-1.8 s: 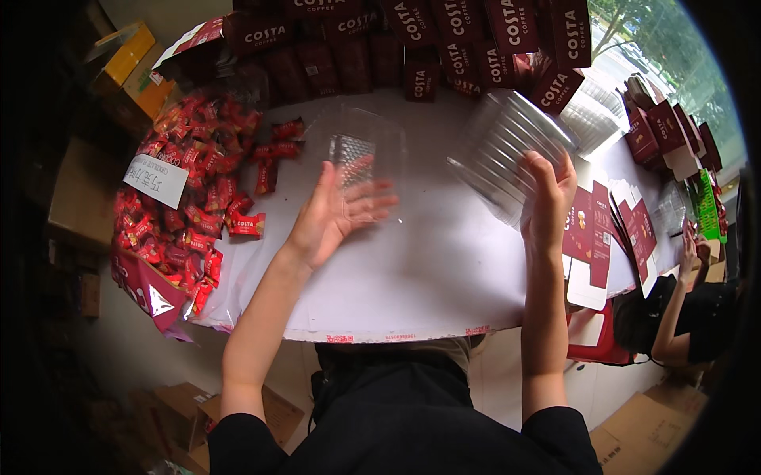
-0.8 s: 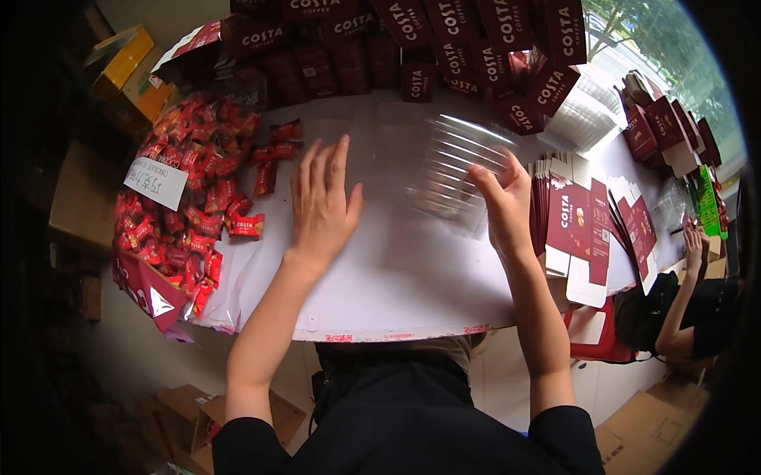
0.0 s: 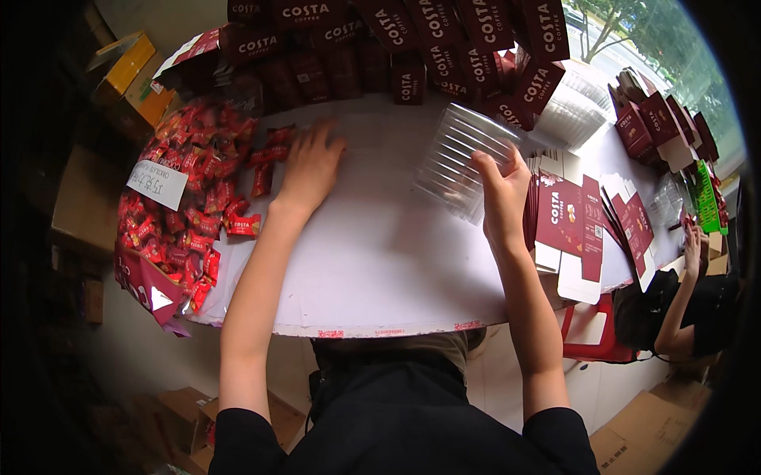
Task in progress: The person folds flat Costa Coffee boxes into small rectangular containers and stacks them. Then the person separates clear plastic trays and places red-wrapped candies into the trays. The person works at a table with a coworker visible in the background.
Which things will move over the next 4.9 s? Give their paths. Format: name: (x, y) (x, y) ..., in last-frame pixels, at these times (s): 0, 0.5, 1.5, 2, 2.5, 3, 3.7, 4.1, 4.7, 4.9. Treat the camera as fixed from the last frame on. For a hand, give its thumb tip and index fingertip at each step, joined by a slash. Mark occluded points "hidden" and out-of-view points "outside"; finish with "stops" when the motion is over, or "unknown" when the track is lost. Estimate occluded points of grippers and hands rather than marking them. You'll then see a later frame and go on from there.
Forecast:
stack of clear plastic trays: (466, 160) (427, 173) (477, 163) (525, 149) (510, 149) (481, 153) (537, 148) (563, 148) (589, 155) (584, 153)
clear plastic tray: hidden hidden (399, 179) (425, 179) (400, 135) hidden hidden (394, 131) stops
clear plastic tray: hidden hidden hidden hidden hidden hidden (434, 123) (483, 182) (499, 191) (493, 184)
left hand: (341, 155)/(341, 141) (405, 170)/(393, 134) (373, 158)/(374, 141) (437, 209)/(455, 190) (423, 150)/(426, 130) (439, 151)/(435, 108) (428, 95)/(442, 97) (463, 183)/(468, 185) (500, 243)/(514, 200) (502, 233)/(523, 214)
right hand: (476, 151)/(477, 137) (436, 177)/(430, 155) (496, 150)/(489, 136) (549, 146)/(545, 132) (534, 143)/(531, 127) (496, 144)/(492, 127) (573, 150)/(562, 143) (604, 166)/(596, 160) (621, 181)/(619, 174) (618, 179)/(615, 171)

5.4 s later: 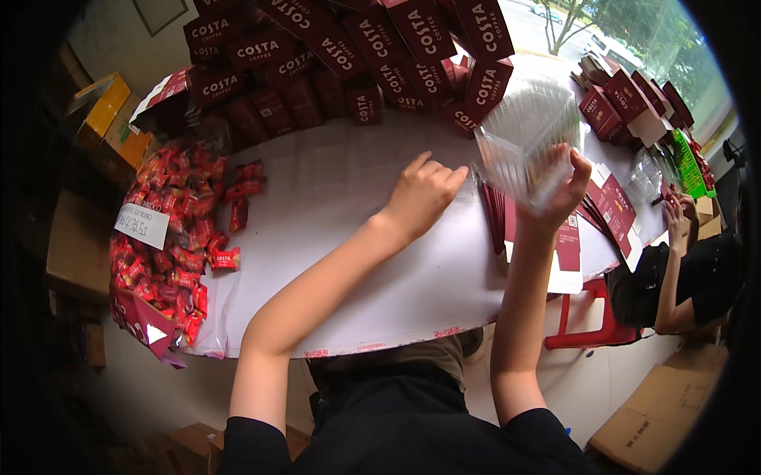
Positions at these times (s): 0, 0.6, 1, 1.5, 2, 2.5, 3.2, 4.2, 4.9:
stack of clear plastic trays: (529, 142) (520, 142) (507, 144) (405, 194) (337, 274) (393, 294) (393, 296) (441, 297) (445, 262)
clear plastic tray: (442, 178) (424, 160) (407, 147) stops
clear plastic tray: hidden hidden hidden hidden hidden (286, 280) (240, 250) stops
clear plastic tray: hidden hidden hidden hidden hidden hidden hidden (341, 293) (331, 268)
left hand: (440, 185)/(460, 174) (409, 184)/(426, 176) (416, 174)/(419, 138) (359, 204)/(366, 162) (284, 319)/(294, 262) (231, 297)/(206, 273) (332, 319)/(289, 249) (317, 294)/(327, 262) (335, 303)/(328, 274)
right hand: (574, 157)/(561, 149) (568, 151)/(553, 147) (552, 142)/(535, 134) (427, 193)/(411, 165) (365, 283)/(359, 268) (406, 288)/(397, 280) (401, 297)/(396, 284) (469, 293)/(460, 267) (483, 251)/(472, 231)

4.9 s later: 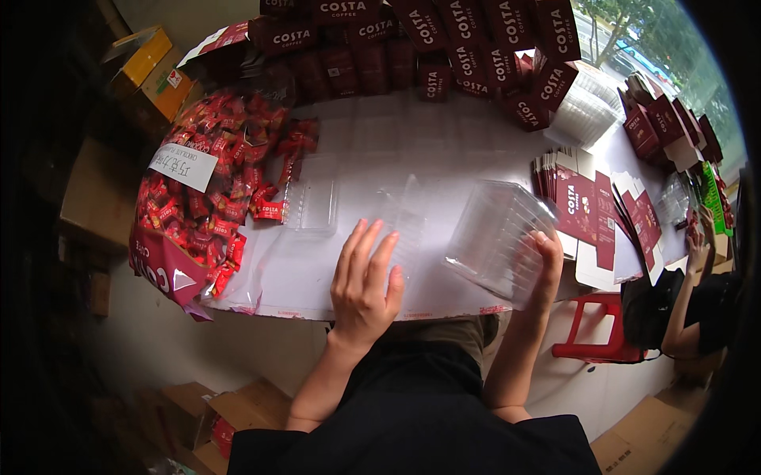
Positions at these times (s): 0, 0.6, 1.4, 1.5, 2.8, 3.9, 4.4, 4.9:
stack of clear plastic trays: (501, 241) (499, 248) (481, 277) (482, 277) (576, 258) (592, 286) (568, 276) (524, 290)
clear plastic tray: (396, 228) (393, 208) (358, 193) stops
clear plastic tray: hidden hidden hidden hidden (428, 205) (420, 184) stops
clear plastic tray: hidden hidden hidden hidden hidden (500, 231) (508, 186) (508, 186)
left hand: (390, 266)/(391, 234) (423, 272)/(433, 246) (441, 291)/(446, 246) (440, 292)/(447, 247) (465, 265)/(479, 235) (445, 226)/(496, 229) (484, 260)/(507, 257) (500, 299)/(495, 249)
right hand: (538, 234)/(528, 216) (538, 242)/(525, 223) (500, 281)/(486, 262) (500, 282)/(486, 263) (613, 263)/(597, 250) (619, 287)/(608, 263) (591, 281)/(584, 258) (539, 296)/(526, 282)

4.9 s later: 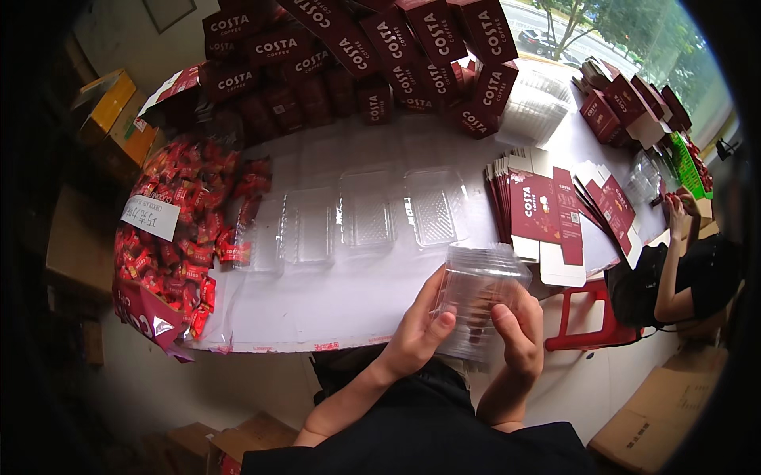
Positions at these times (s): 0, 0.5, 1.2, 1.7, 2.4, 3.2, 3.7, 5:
stack of clear plastic trays: (479, 303) (501, 249) (541, 80) (540, 94) stops
clear plastic tray: (259, 232) (259, 232) (254, 230) (296, 241) (303, 242) stops
clear plastic tray: (308, 226) (308, 226) (308, 226) (349, 233) (360, 258) stops
left hand: (454, 316)/(450, 264) (476, 323)/(449, 246) (301, 284)/(282, 247) (355, 298)/(343, 262) (228, 290)/(221, 276) (208, 244)/(182, 240) (233, 273)/(197, 251) (222, 289)/(217, 272)
right hand: (495, 308)/(480, 295) (508, 311)/(521, 287) (573, 90)/(563, 75) (572, 108)/(562, 70) (363, 317)/(342, 289) (376, 312)/(359, 293) (382, 322)/(360, 302) (294, 303)/(289, 290)

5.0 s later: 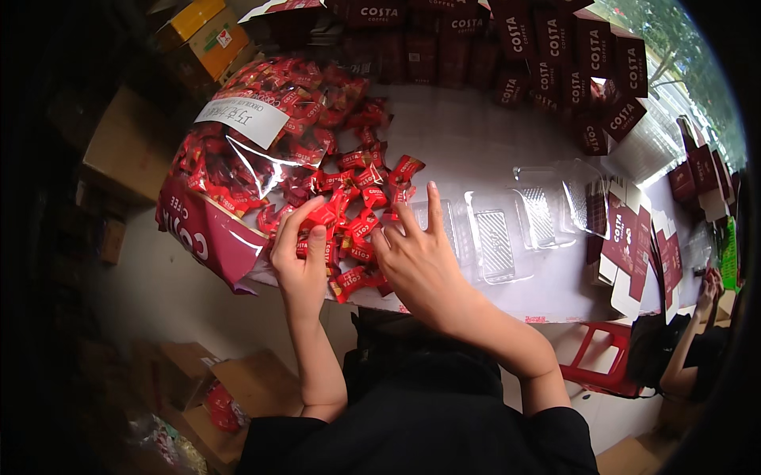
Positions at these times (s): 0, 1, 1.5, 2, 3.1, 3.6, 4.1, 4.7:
bunch of red-wrapped candies: (321, 217) (308, 251) (375, 255) (397, 265) (400, 282) (436, 302) (448, 316) (493, 306)
bunch of dark red-wrapped candies: (386, 243) (388, 219) (442, 284) (461, 283) (536, 292) (441, 327) (449, 333) (496, 330)
left hand: (322, 221)/(316, 201) (292, 257)/(280, 240) (361, 268)/(367, 246) (398, 279)/(387, 253) (406, 301)/(385, 263) (412, 345)/(429, 271) (461, 351)/(443, 274) (364, 254)/(354, 227)
right hand: (391, 256)/(389, 241) (394, 231)/(389, 213) (452, 306)/(447, 280) (478, 312)/(483, 280) (533, 304)/(535, 274) (440, 342)/(445, 309) (443, 348)/(451, 292) (490, 342)/(500, 285)

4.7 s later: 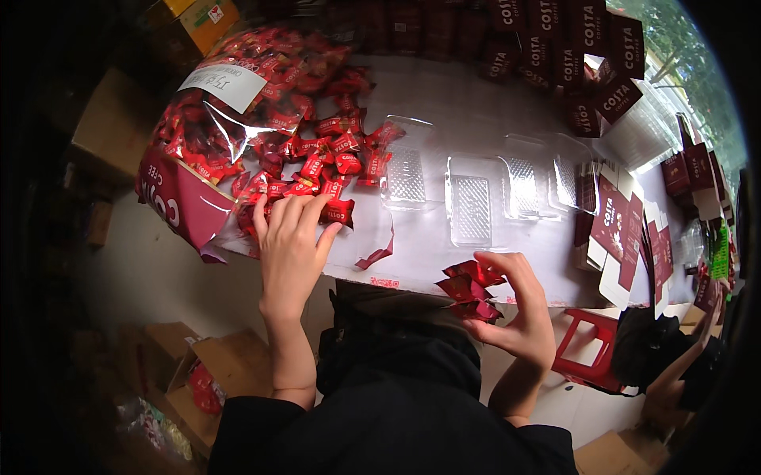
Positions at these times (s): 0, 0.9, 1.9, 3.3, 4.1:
clear plastic tray: (408, 164) (408, 164) (401, 202) (425, 246) (418, 249)
bunch of red-wrapped candies: (472, 281) (417, 311) (533, 192) (427, 241) (419, 246)
bunch of dark red-wrapped candies: (474, 309) (426, 338) (536, 227) (428, 265) (418, 262)
red-wrapped candy: (337, 213) (400, 273) (529, 163) (425, 222) (426, 232)
left hand: (337, 223)/(326, 193) (403, 292)/(423, 263) (381, 237)/(381, 228) (446, 294)/(406, 218) (406, 273)/(413, 265)
right hand: (467, 322)/(480, 259) (420, 363)/(420, 282) (516, 238)/(533, 168) (435, 280)/(422, 229) (419, 280)/(433, 217)

